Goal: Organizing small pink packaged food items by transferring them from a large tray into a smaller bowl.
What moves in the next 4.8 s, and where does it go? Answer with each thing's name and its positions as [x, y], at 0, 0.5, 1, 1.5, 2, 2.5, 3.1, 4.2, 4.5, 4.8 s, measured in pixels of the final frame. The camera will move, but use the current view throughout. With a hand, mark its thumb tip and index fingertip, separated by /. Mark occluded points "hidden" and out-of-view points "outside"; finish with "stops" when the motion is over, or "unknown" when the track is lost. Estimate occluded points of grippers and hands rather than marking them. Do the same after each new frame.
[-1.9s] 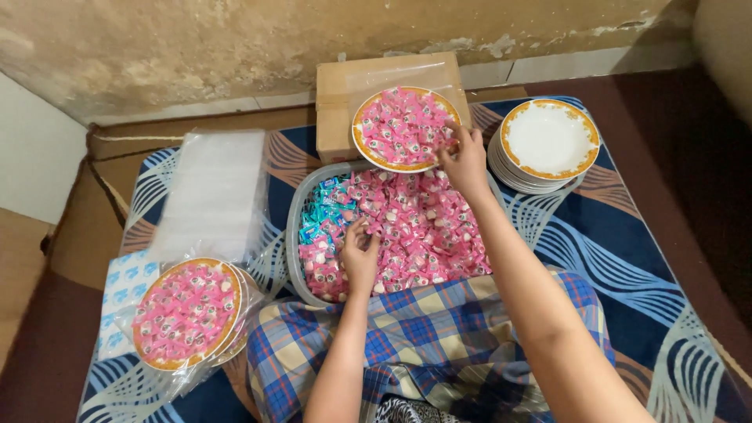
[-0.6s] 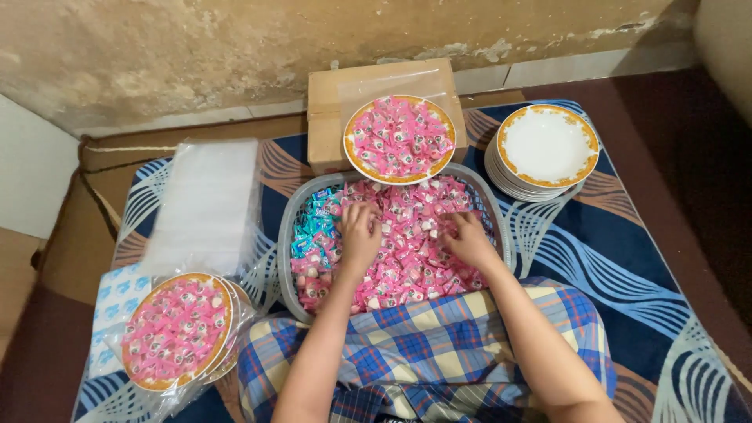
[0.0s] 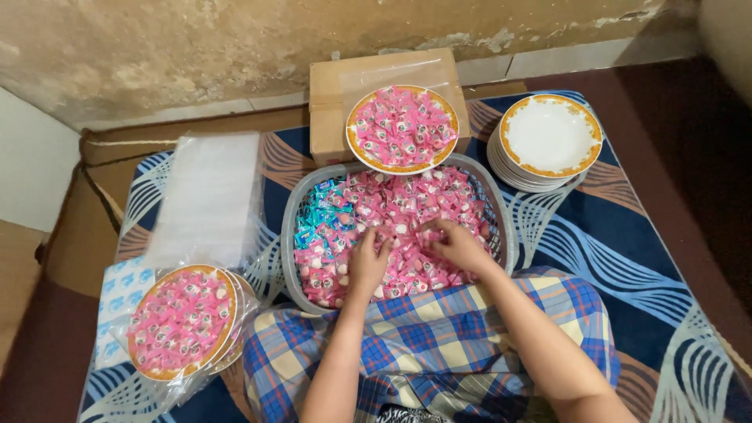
pink wrapped candy: hidden [451, 215] [450, 218] [434, 160] hidden hidden hidden hidden hidden hidden
pink wrapped candy: hidden [370, 234] [374, 234] [373, 235] [375, 233] [376, 227] [392, 158] hidden hidden hidden
left hand: [393, 242]/[387, 231] [381, 235]/[374, 223] [378, 240]/[383, 226] [376, 242]/[379, 230] [380, 238]/[377, 227] [385, 238]/[376, 223] [397, 168]/[396, 150] [410, 267]/[400, 242] [398, 257]/[402, 246] [379, 237]/[377, 226]
right hand: [429, 256]/[419, 239] [445, 220]/[445, 206] [445, 217]/[444, 214] [430, 168]/[428, 160] [399, 147]/[400, 125] [400, 146]/[407, 118] [467, 198]/[469, 185] [421, 265]/[415, 235] [431, 255]/[421, 240] [437, 228]/[433, 215]

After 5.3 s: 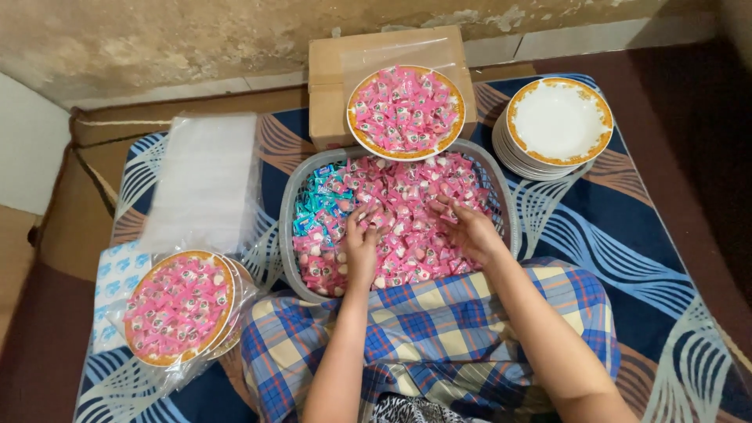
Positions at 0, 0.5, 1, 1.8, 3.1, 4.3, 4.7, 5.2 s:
pink wrapped candy: [444, 211] [463, 176] [460, 131] hidden hidden hidden hidden hidden
pink wrapped candy: [371, 220] [369, 221] [372, 223] [412, 114] hidden hidden hidden hidden
pink wrapped candy: hidden hidden hidden hidden hidden [372, 212] [374, 207] [376, 114]
left hand: [371, 227]/[362, 204] [373, 228]/[372, 216] [377, 231]/[377, 217] [433, 142]/[429, 128] [400, 183]/[378, 166] [381, 215]/[379, 206] [383, 214]/[378, 203] [392, 122]/[373, 101]
right hand: [453, 202]/[438, 195] [457, 176]/[460, 167] [457, 132]/[464, 125] [468, 192]/[461, 183] [433, 223]/[434, 193] [449, 196]/[448, 193] [446, 203]/[446, 198] [451, 197]/[459, 182]

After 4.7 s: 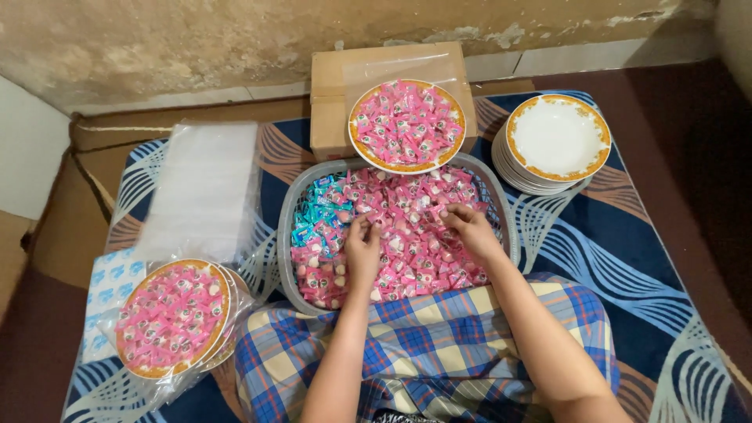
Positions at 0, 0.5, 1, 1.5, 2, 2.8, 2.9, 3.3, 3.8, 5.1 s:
pink wrapped candy: [370, 221] [374, 129] hidden hidden hidden hidden hidden hidden hidden hidden
pink wrapped candy: [445, 214] [455, 211] [448, 154] [446, 123] hidden hidden hidden hidden hidden hidden
left hand: [379, 227]/[374, 216] [389, 136]/[371, 116] [381, 205]/[376, 198] [396, 150]/[396, 129] [387, 125]/[389, 121] [397, 269]/[394, 236] [392, 259]/[390, 238] [385, 237]/[388, 226] [377, 235]/[381, 215] [386, 232]/[389, 225]
right hand: [442, 217]/[442, 213] [447, 212]/[455, 197] [452, 158]/[450, 145] [445, 131]/[439, 118] [485, 178]/[481, 170] [432, 246]/[422, 217] [420, 262]/[412, 235] [433, 243]/[423, 225] [434, 214]/[429, 214] [453, 182]/[449, 174]

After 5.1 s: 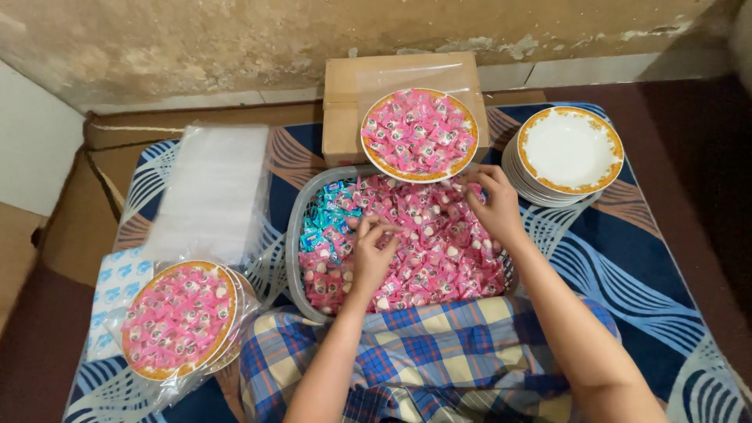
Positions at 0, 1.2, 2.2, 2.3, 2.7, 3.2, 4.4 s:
pink wrapped candy: hidden hidden [458, 225] [460, 225] [487, 135] [477, 131] hidden
pink wrapped candy: hidden hidden [388, 235] [390, 234] [388, 232] [396, 210] hidden
left hand: [397, 238]/[401, 231] [418, 266]/[421, 250] [396, 239]/[387, 227] [396, 238]/[385, 224] [393, 237]/[387, 227] [404, 220]/[400, 206] [417, 239]/[407, 222]
right hand: [466, 190]/[462, 182] [448, 262]/[441, 248] [459, 228]/[454, 215] [462, 230]/[459, 216] [495, 140]/[492, 129] [499, 144]/[481, 125] [472, 240]/[469, 218]

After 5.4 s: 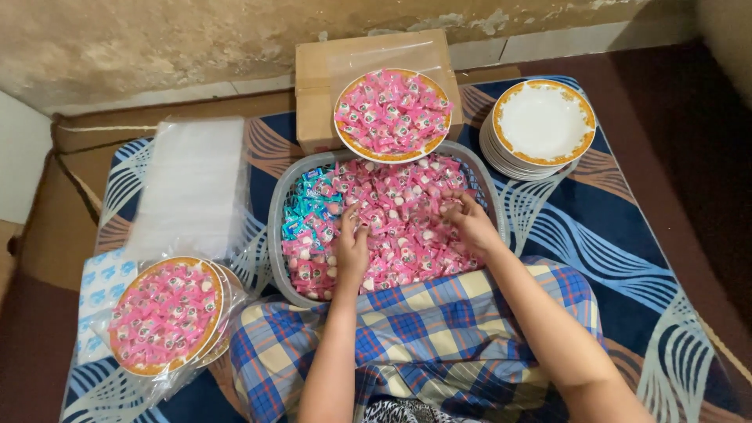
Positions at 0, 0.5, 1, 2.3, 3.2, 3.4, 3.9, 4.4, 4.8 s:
pink wrapped candy: [358, 219] [362, 217] [363, 218] [389, 130] hidden hidden hidden hidden hidden
left hand: [365, 227]/[359, 202] [369, 226]/[360, 200] [371, 222]/[369, 208] [399, 141]/[401, 132] [401, 252]/[392, 223] [398, 250]/[395, 222] [380, 231]/[377, 211] [376, 220]/[375, 219] [375, 223]/[373, 215]
right hand: [436, 211]/[439, 194] [439, 218]/[431, 194] [438, 203]/[435, 192] [484, 166]/[481, 155] [423, 238]/[423, 209] [417, 251]/[413, 229] [422, 217]/[423, 201] [432, 212]/[423, 193] [427, 195]/[426, 185]

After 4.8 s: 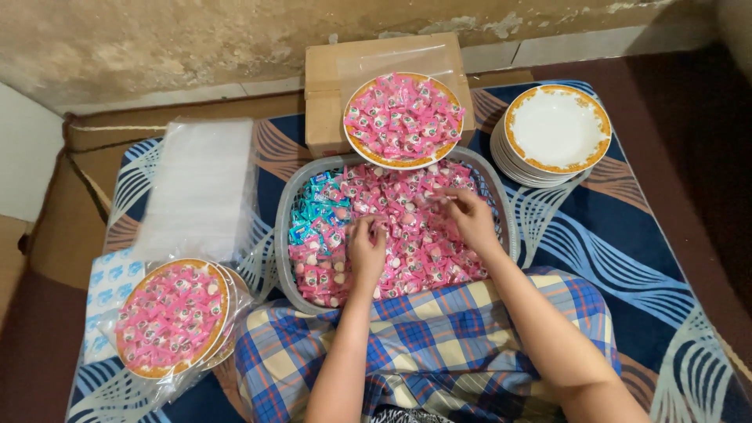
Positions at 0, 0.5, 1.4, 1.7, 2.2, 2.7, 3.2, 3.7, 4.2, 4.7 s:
pink wrapped candy: [439, 201] [441, 139] hidden hidden hidden hidden hidden hidden hidden hidden
left hand: [383, 228]/[381, 220] [382, 229]/[385, 216] [370, 128]/[367, 118] [364, 123]/[368, 105] [373, 109]/[381, 91] [366, 104]/[375, 91] [337, 102]/[340, 95] [347, 100]/[349, 93] [342, 121]/[344, 116] [358, 139]/[347, 132]
right hand: [437, 201]/[436, 192] [433, 171]/[428, 142] [447, 148]/[455, 123] [431, 124]/[440, 101] [414, 117]/[416, 98] [414, 114]/[410, 99] [457, 114]/[453, 97] [452, 124]/[452, 119] [449, 124]/[458, 116] [459, 111]/[451, 116]

